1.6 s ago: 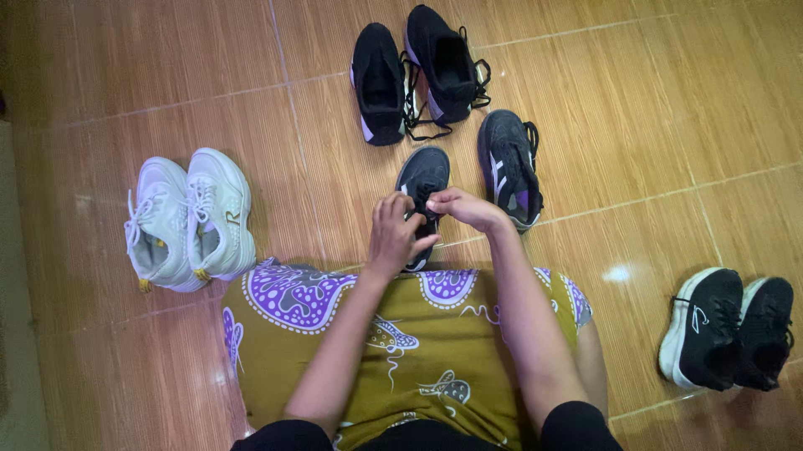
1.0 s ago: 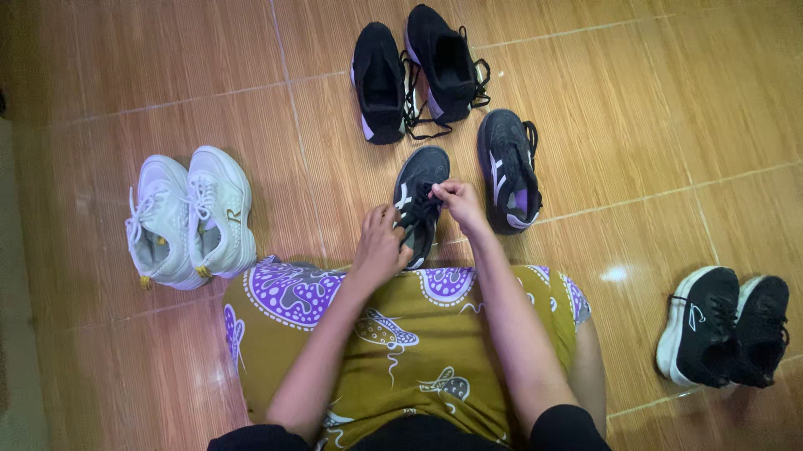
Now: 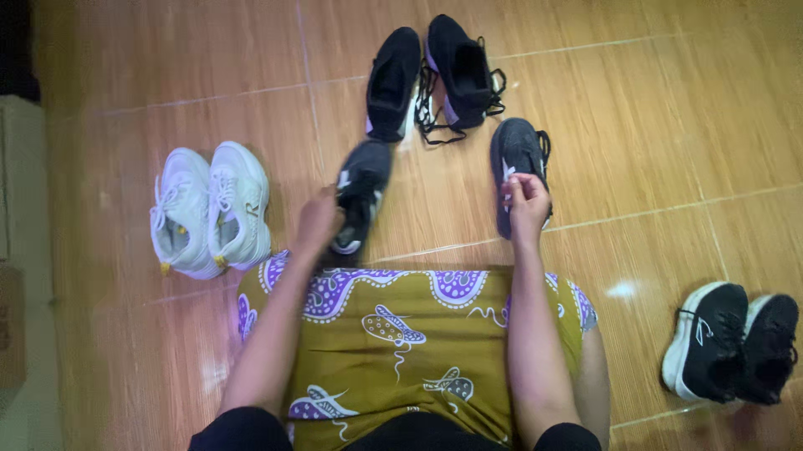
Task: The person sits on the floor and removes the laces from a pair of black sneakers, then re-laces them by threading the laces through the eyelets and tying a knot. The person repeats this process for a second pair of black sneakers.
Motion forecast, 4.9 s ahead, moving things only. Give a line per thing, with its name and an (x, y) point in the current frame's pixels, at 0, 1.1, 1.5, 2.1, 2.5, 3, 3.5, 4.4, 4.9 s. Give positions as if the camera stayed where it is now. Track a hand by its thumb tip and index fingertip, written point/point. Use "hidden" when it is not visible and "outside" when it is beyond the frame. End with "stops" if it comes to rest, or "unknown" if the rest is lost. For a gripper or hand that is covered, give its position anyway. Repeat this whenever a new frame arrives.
black sneaker with white stripes: (518, 170) (436, 205) (433, 204) (435, 226) stops
black shoelace: (545, 148) (545, 148) (499, 193) (485, 209) (503, 215) (383, 218) (394, 223) (447, 311) (435, 292)
left hand: (335, 209)/(334, 190) (429, 238)/(427, 195) (430, 234)/(432, 204) (449, 204)/(470, 205) (282, 127)/(283, 112) (147, 140)/(118, 125) (379, 172)/(381, 153) (544, 371)/(535, 361) (555, 313)/(548, 306)
right hand: (516, 179)/(513, 178) (448, 238)/(459, 226) (488, 206)/(498, 202) (504, 199)/(496, 186) (712, 216)/(702, 216) (698, 231)/(702, 224) (466, 197)/(475, 187) (468, 200)/(471, 203) (546, 298)/(534, 283)

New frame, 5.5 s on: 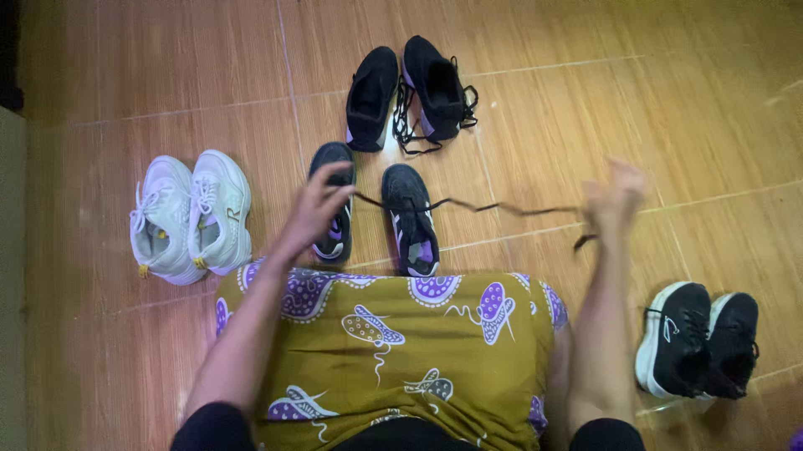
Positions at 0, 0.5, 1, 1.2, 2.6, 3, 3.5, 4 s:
black shoelace: (474, 208) (507, 213) (521, 221) (520, 219) (517, 225) (514, 223) (509, 223) (506, 225)
left hand: (354, 193)/(354, 173) (389, 173)/(398, 173) (420, 215)/(415, 208) (420, 214)/(415, 202) (421, 211)/(418, 201) (422, 210)/(414, 198) (420, 210)/(415, 201) (421, 212)/(418, 205)
right hand: (579, 181)/(602, 162) (515, 165)/(509, 161) (461, 193)/(457, 181) (436, 212)/(434, 205) (431, 196)/(431, 193) (432, 197)/(426, 193) (427, 200)/(426, 198) (426, 223)/(432, 212)

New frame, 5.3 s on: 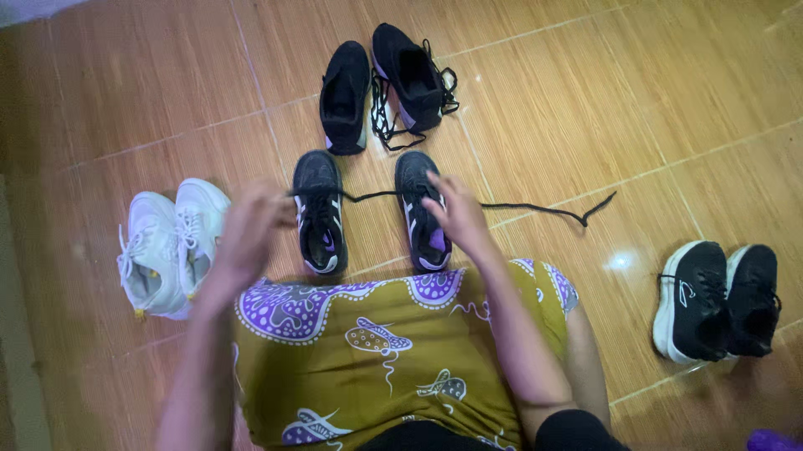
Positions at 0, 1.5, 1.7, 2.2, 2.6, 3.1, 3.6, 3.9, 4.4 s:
black sneaker with white stripes: (423, 212) (424, 212) (423, 212) (420, 210) (404, 222) (401, 229) (405, 239) stops
black shoelace: (391, 193) (487, 207) (489, 208) (486, 212) (443, 195) (352, 207) (295, 198) (339, 203) (387, 198)
left hand: (276, 196)/(286, 201) (415, 195)/(413, 190) (413, 193)/(410, 188) (399, 183)/(397, 182) (254, 141)/(265, 149) (39, 66)/(52, 74) outside outside/(38, 17) (333, 7)/(333, 11)
right hand: (428, 205)/(433, 177) (423, 192)/(425, 191) (421, 191)/(422, 190) (420, 215)/(430, 195) (435, 233)/(437, 228) (430, 230)/(431, 228) (483, 214)/(485, 213) (531, 196)/(541, 203) (442, 52)/(451, 38)

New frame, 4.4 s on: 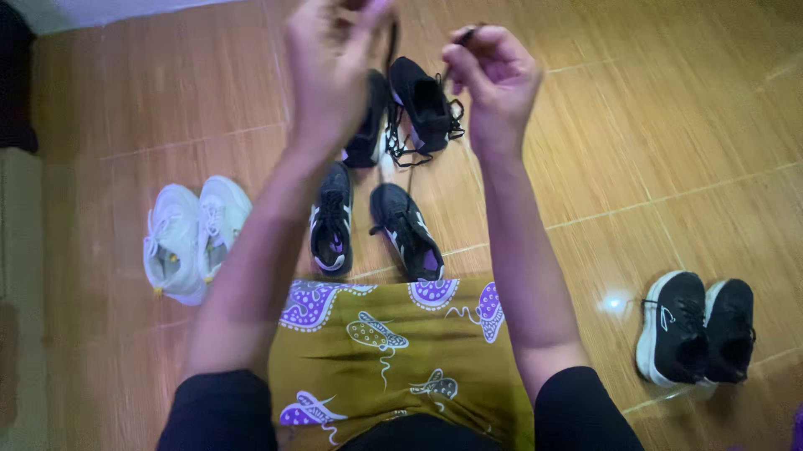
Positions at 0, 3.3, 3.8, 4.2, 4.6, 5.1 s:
black sneaker with white stripes: (406, 233) (406, 233) (417, 223) (422, 218) (425, 221) (426, 223)
black shoelace: (404, 163) (449, 179) (445, 188) (448, 180) (454, 180) (457, 188)
left hand: (382, 2)/(381, 7) (420, 48)/(397, 24) (422, 229)/(408, 224) (421, 232)/(415, 223) (416, 234)/(417, 223) (415, 221)/(413, 224)
right hand: (456, 52)/(464, 42) (545, 78)/(544, 76) (425, 224)/(425, 220) (428, 217)/(427, 214) (426, 214)/(426, 211) (428, 225)/(435, 208)

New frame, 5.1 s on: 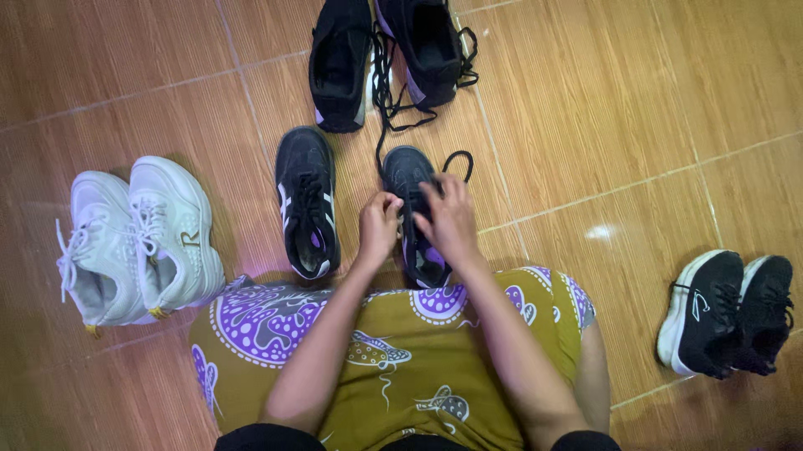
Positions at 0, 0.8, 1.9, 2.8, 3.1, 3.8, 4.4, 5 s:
black sneaker with white stripes: (415, 213) (427, 207) (438, 209) (438, 208) (438, 207) (440, 210) (439, 204) (435, 205)
black shoelace: (452, 155) (362, 226) (405, 178) (371, 225) (368, 225) (373, 219) (356, 225) (516, 192)
left hand: (399, 201)/(397, 204) (58, 352)/(86, 361) (173, 30)/(171, 8) (429, 198)/(429, 184) (433, 196)/(426, 193) (435, 191)/(433, 193) (436, 212)/(427, 186) (411, 212)/(394, 186)
right hand: (417, 217)/(426, 194) (448, 211)/(460, 208) (440, 204)/(446, 190) (445, 189)/(442, 184) (445, 189)/(442, 185) (444, 189)/(441, 187) (452, 178)/(451, 179) (771, 236)/(784, 238)

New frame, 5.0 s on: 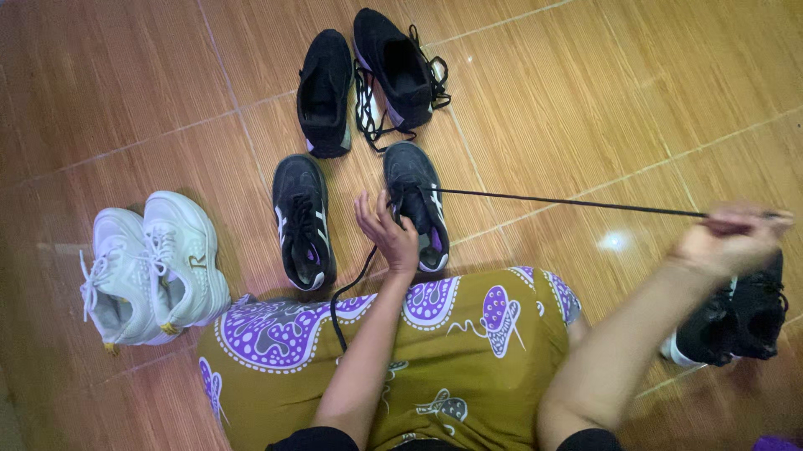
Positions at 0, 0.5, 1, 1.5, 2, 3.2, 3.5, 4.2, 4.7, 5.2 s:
black sneaker with white stripes: (417, 205) (421, 206) (424, 209) (425, 208) (428, 210) (428, 208) (424, 210) (420, 213) (376, 228) (378, 230)
black shoelace: (502, 195) (460, 199) (412, 202) (415, 200) (418, 201) (362, 235) (372, 261) (361, 192) (327, 274) (346, 276)
left hand: (401, 218)/(381, 193) (412, 213)/(401, 199) (410, 206)/(406, 200) (410, 203)/(410, 197) (418, 205)/(414, 199) (113, 319)/(130, 331) (302, 361)/(304, 329) (336, 184)/(347, 190) (228, 273)/(242, 276) (395, 359)/(398, 342)

